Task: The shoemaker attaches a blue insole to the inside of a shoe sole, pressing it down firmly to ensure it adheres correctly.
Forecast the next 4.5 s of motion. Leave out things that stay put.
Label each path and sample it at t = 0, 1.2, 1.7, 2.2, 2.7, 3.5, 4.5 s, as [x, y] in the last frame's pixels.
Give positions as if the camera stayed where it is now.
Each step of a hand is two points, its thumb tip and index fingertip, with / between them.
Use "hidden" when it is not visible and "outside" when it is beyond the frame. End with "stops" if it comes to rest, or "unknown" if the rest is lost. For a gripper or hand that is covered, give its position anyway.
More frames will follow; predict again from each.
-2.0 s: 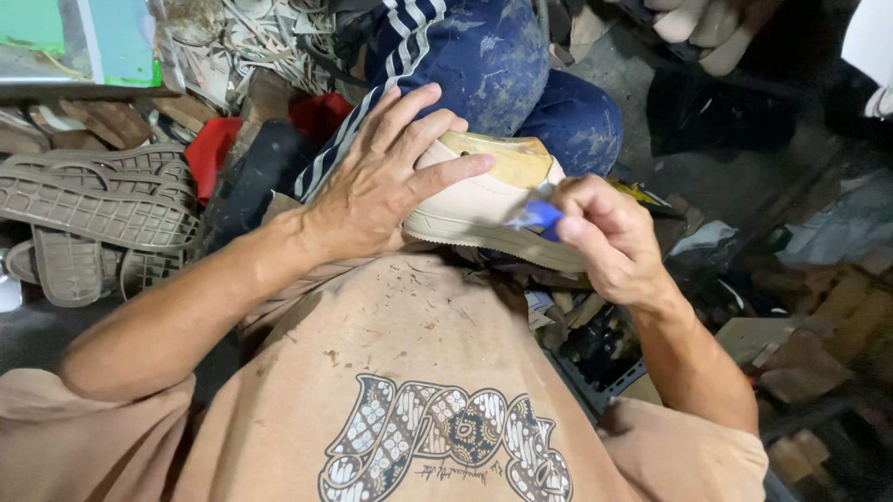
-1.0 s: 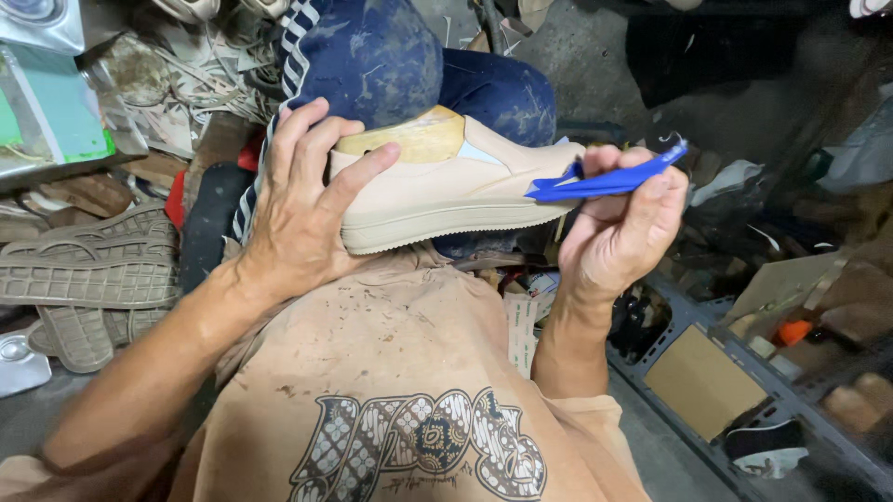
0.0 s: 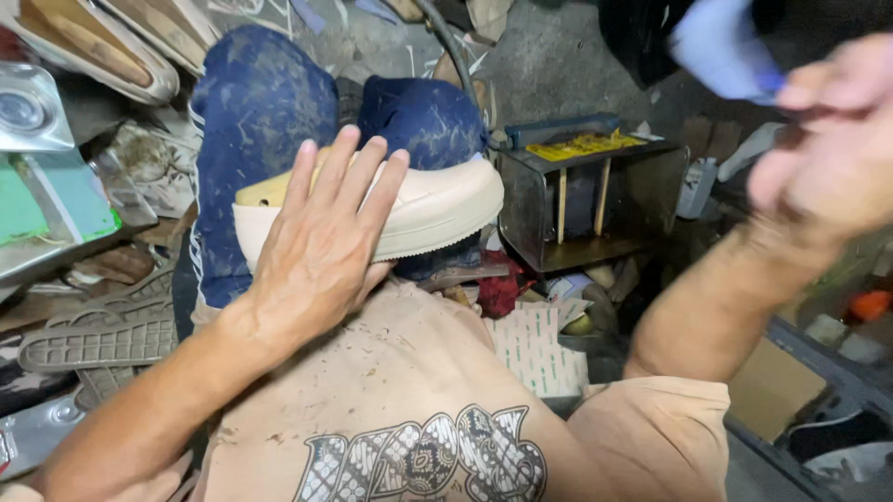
beige slip-on shoe on a yellow last: [384, 209] [346, 205] [355, 214] [380, 206] [396, 202] [401, 209] [396, 218]
left hand: [385, 279]/[403, 163] [390, 205]/[401, 165] [380, 249]/[402, 176] [410, 232]/[406, 183] [485, 250]/[450, 182] [476, 253]/[453, 201] [485, 262]/[468, 211]
right hand: [783, 139]/[839, 97] [444, 232]/[448, 206] [449, 243]/[458, 183] [433, 249]/[435, 119] [470, 249]/[487, 182] [458, 254]/[481, 187] [492, 279]/[489, 175]

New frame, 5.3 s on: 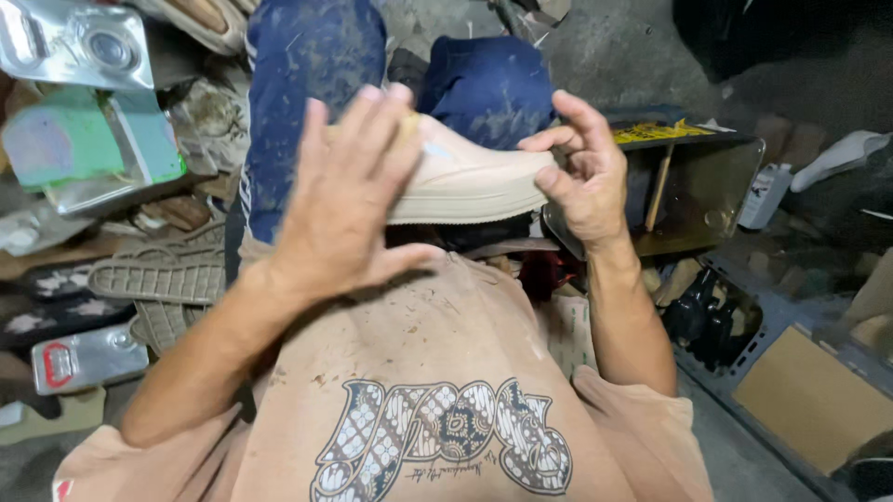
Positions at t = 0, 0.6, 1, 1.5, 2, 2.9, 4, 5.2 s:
beige slip-on shoe on a yellow last: [440, 179] [415, 170] [415, 184] [440, 201] [412, 172] [401, 214] [333, 178] [315, 172]
blue fabric strip: hidden hidden hidden hidden hidden [446, 277] [220, 230] [251, 255]
left hand: [452, 270]/[425, 132] [372, 247]/[303, 126] [373, 256]/[330, 165] [376, 261]/[361, 205] [355, 239]/[298, 130] [408, 325]/[397, 263] [284, 274]/[157, 185] [328, 286]/[199, 202]
right hand: [540, 180]/[560, 106] [512, 201]/[526, 117] [449, 252]/[470, 200] [442, 275]/[465, 262] [504, 204]/[565, 99] [447, 312]/[463, 207] [483, 186]/[502, 130] [260, 262]/[269, 248]

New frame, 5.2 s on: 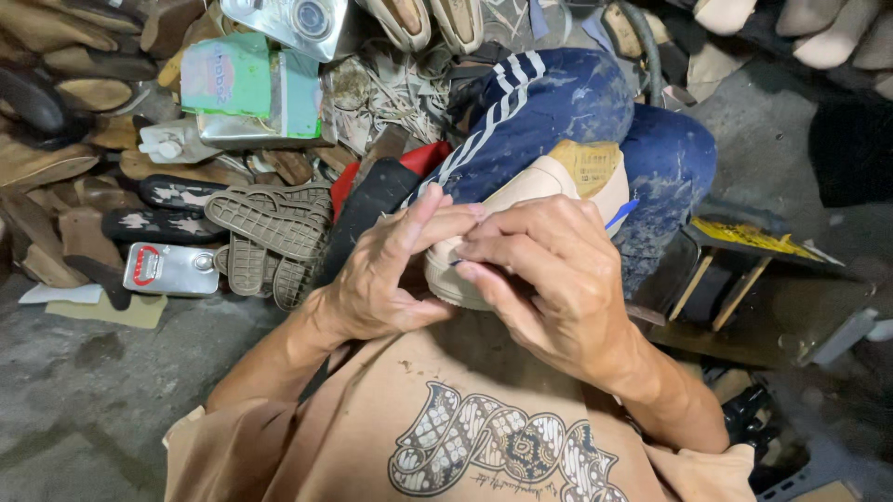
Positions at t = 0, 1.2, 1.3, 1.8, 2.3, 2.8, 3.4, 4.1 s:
beige slip-on shoe on a yellow last: [530, 209] [530, 228] [527, 230] [528, 228] [529, 226] [520, 223] [525, 219] [531, 222]
blue fabric strip: [459, 262] [540, 265] [560, 265] [667, 233] [513, 233] [548, 231] [467, 227] [492, 245]
left hand: [475, 299]/[434, 205] [456, 301]/[471, 267] [454, 298]/[472, 268] [454, 295]/[465, 262] [465, 300]/[474, 264] [471, 291]/[481, 262] [463, 288]/[463, 248] [479, 291]/[473, 249]
right hand: [468, 272]/[473, 261] [514, 291]/[513, 284] [538, 287]/[531, 279] [661, 247]/[652, 231] [502, 291]/[515, 263] [535, 257]/[536, 258] [607, 224]/[609, 223] [595, 267]/[654, 207]

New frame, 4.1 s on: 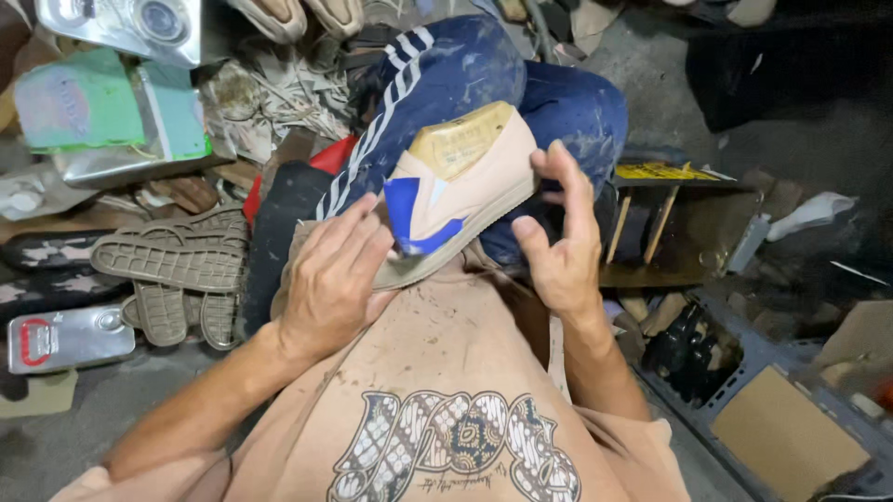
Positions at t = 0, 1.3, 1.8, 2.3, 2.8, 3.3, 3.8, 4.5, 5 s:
beige slip-on shoe on a yellow last: [449, 195] [512, 187] [515, 187] [508, 182] [512, 178] [507, 183] [505, 184] [511, 167] [468, 178]
blue fabric strip: [416, 227] [585, 244] [584, 245] [573, 232] [546, 279] [538, 319] [571, 314] [764, 206] hidden
left hand: [413, 277]/[397, 235] [506, 172]/[475, 97] [534, 183]/[493, 126] [517, 180]/[477, 127] [522, 170]/[483, 125] [513, 172]/[476, 129] [513, 171]/[476, 128] [506, 118]/[486, 81] [452, 109]/[430, 83]
right hand: [518, 226]/[560, 155] [576, 254]/[569, 244] [570, 258]/[562, 252] [589, 243]/[584, 234] [525, 247]/[524, 240] [527, 300]/[523, 299] [555, 288]/[541, 289] [730, 204]/[713, 185] unknown

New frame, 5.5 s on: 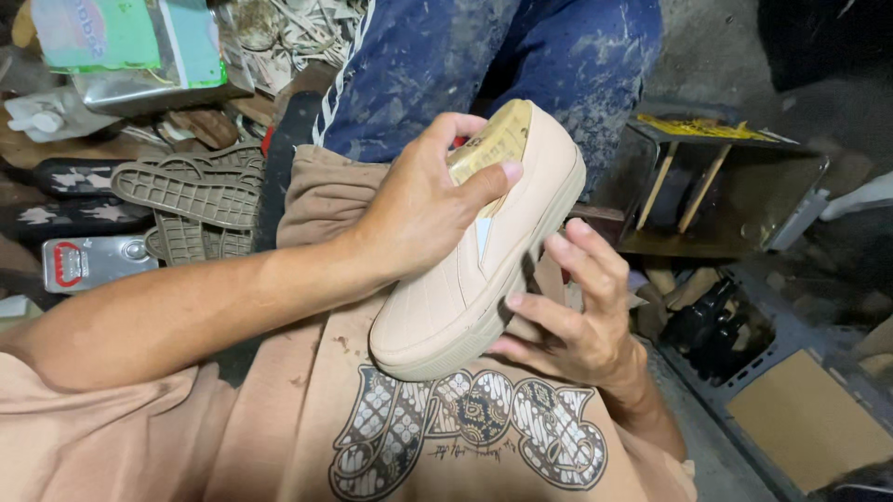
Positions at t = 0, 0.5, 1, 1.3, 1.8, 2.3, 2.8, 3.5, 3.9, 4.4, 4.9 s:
beige slip-on shoe on a yellow last: [481, 248] [476, 257] [481, 250] [481, 250] [474, 249] [474, 238] [467, 228] [554, 58] [557, 56] [552, 41] [552, 47]
cobbler's hammer: [589, 216] [589, 216] [589, 216] [589, 216] [589, 216] [589, 216] [589, 216] [562, 220] [706, 271] [767, 287] [723, 292]
left hand: [514, 177]/[494, 146] [515, 189]/[496, 162] [511, 186]/[490, 149] [509, 193]/[488, 149] [500, 193]/[480, 149] [489, 186]/[468, 142] [455, 190]/[434, 137] [526, 20]/outside [570, 34]/outside [564, 29]/outside [569, 80]/outside
right hand: [494, 354]/[521, 307] [481, 348]/[512, 318] [502, 349]/[515, 325] [499, 347]/[516, 333] [495, 345]/[510, 328] [486, 338]/[568, 217] [533, 312]/[570, 206] [545, 246]/[559, 243] [706, 274]/[698, 244] [765, 312]/[741, 279] [696, 283]/[724, 261]

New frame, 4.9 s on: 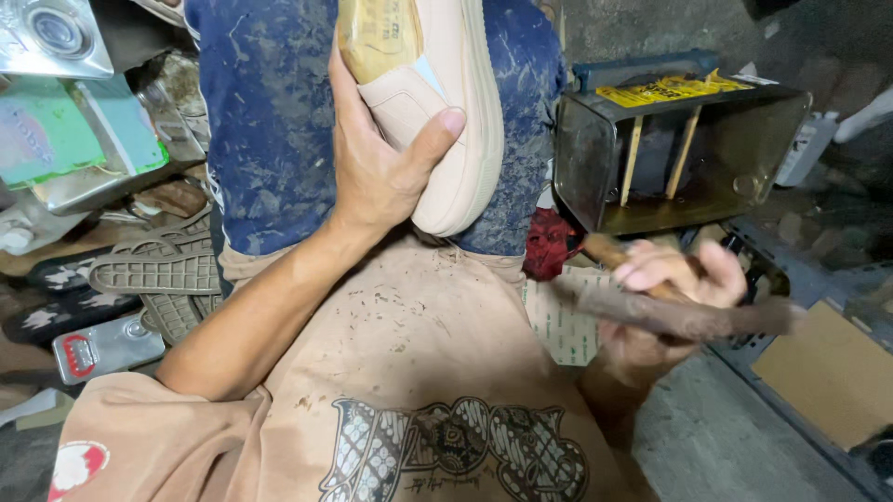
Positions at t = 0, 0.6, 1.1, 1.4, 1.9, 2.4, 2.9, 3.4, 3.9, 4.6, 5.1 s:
cobbler's hammer: [670, 312] [571, 278] [581, 265] [587, 236] [602, 245] [599, 214] [607, 167] [591, 207] [591, 189] [575, 199] [593, 164]
left hand: [454, 122]/[348, 34] [462, 114]/[340, 55] [467, 114]/[345, 54] [466, 122]/[350, 68] [464, 118]/[355, 60] [466, 123]/[357, 62] [470, 130]/[356, 61] [465, 133]/[360, 61] [465, 140]/[354, 65] [427, 132]/[364, 66] [432, 130]/[371, 57]
right hand: [647, 299]/[672, 271] [522, 263]/[530, 225] [527, 253]/[533, 215] [518, 232]/[519, 205] [541, 236]/[546, 197] [526, 215]/[525, 183] [525, 189]/[517, 165] [526, 199]/[531, 165] [520, 182]/[523, 159] [511, 192]/[518, 159] [514, 172]/[513, 142]

